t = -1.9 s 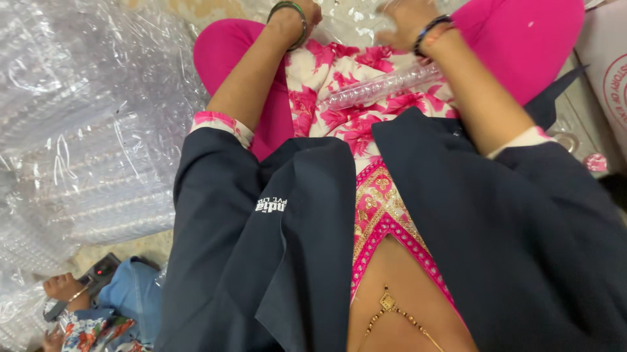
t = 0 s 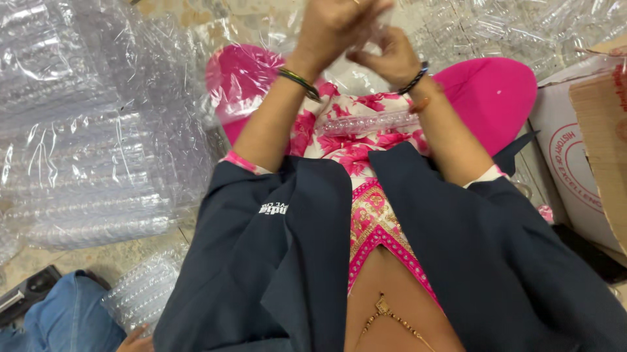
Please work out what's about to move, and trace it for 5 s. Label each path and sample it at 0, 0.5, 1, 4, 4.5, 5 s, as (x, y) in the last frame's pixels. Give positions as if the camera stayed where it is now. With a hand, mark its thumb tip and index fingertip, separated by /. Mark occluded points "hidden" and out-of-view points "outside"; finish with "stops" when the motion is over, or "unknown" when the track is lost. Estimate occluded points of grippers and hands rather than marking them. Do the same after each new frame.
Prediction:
stack of clear plastic tubes: (372, 122) (372, 122) (372, 122) (363, 109) (390, 70) (407, 71)
clear plastic bag: (309, 54) (395, 48) (397, 54) (359, 106) (390, 71) (394, 51)
left hand: (386, 12)/(372, 11) (359, 25)/(357, 28) (383, 38)/(371, 43) (349, 136)/(343, 113) (391, 82)/(390, 59) unknown

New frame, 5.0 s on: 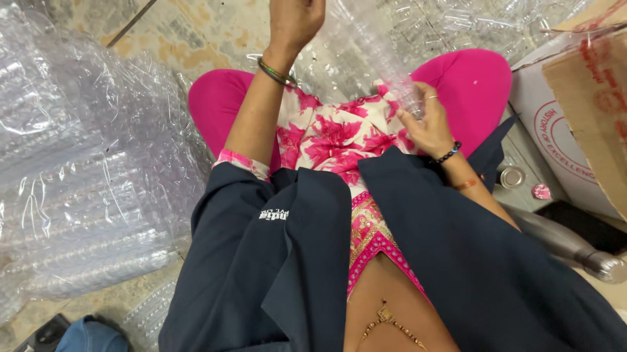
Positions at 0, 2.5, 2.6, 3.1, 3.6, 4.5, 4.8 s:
stack of clear plastic tubes: hidden outside outside (391, 68) (376, 112) (344, 109) (334, 99)
right hand: (399, 111)/(416, 82) outside outside (394, 78)/(408, 50) (428, 91)/(416, 84) (380, 111)/(390, 88) (352, 175)/(342, 154)

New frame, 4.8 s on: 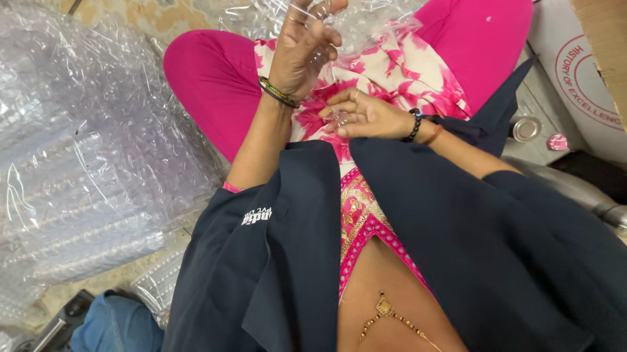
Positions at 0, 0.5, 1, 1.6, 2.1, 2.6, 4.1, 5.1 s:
stack of clear plastic tubes: (315, 34) (344, 40) (353, 23) (308, 20) (353, 17) (352, 16) outside (340, 43)
left hand: (317, 30)/outside (349, 54)/(347, 22) (345, 26)/(344, 4) outside (328, 12)/outside (324, 13)/outside outside outside
right hand: (344, 125)/(331, 102) (395, 18)/(399, 13) (380, 22)/outside (360, 50)/(379, 19) (385, 23)/(373, 17) (362, 35)/(378, 8) outside outside

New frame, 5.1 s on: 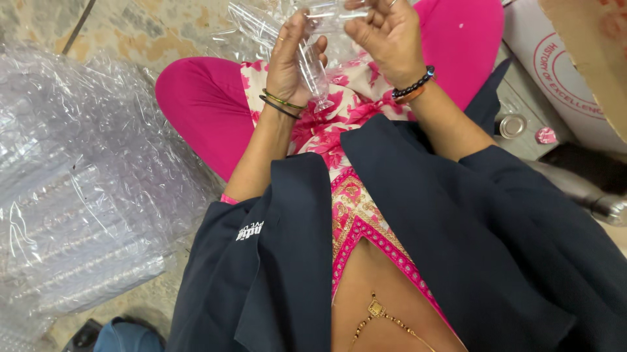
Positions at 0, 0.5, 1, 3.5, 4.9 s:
stack of clear plastic tubes: (313, 70) (305, 78) (323, 76) outside (309, 62)
left hand: (294, 22)/(302, 16) (285, 31)/(290, 16) (325, 51)/(316, 19) outside (328, 71)/(305, 35)

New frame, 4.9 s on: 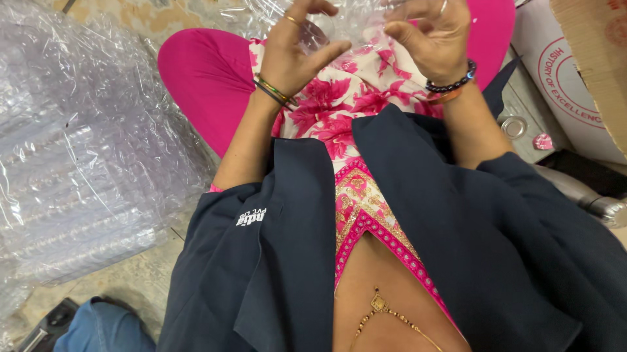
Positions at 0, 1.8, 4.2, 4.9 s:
stack of clear plastic tubes: (328, 34) (327, 16) outside outside
left hand: (346, 46)/(328, 5) (352, 34)/outside outside outside
right hand: (382, 31)/(389, 24) outside outside outside

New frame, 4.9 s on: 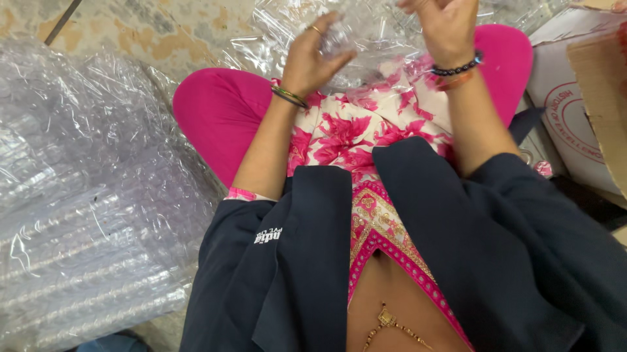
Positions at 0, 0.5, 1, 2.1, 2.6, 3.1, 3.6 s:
stack of clear plastic tubes: (335, 39) outside outside (441, 140) (454, 159) (406, 173) (406, 173)
left hand: (353, 51)/(340, 11) outside (339, 6)/outside (377, 135)/(375, 104) (421, 135)/(424, 105) (396, 86)/(404, 82) (343, 63)/(347, 67)

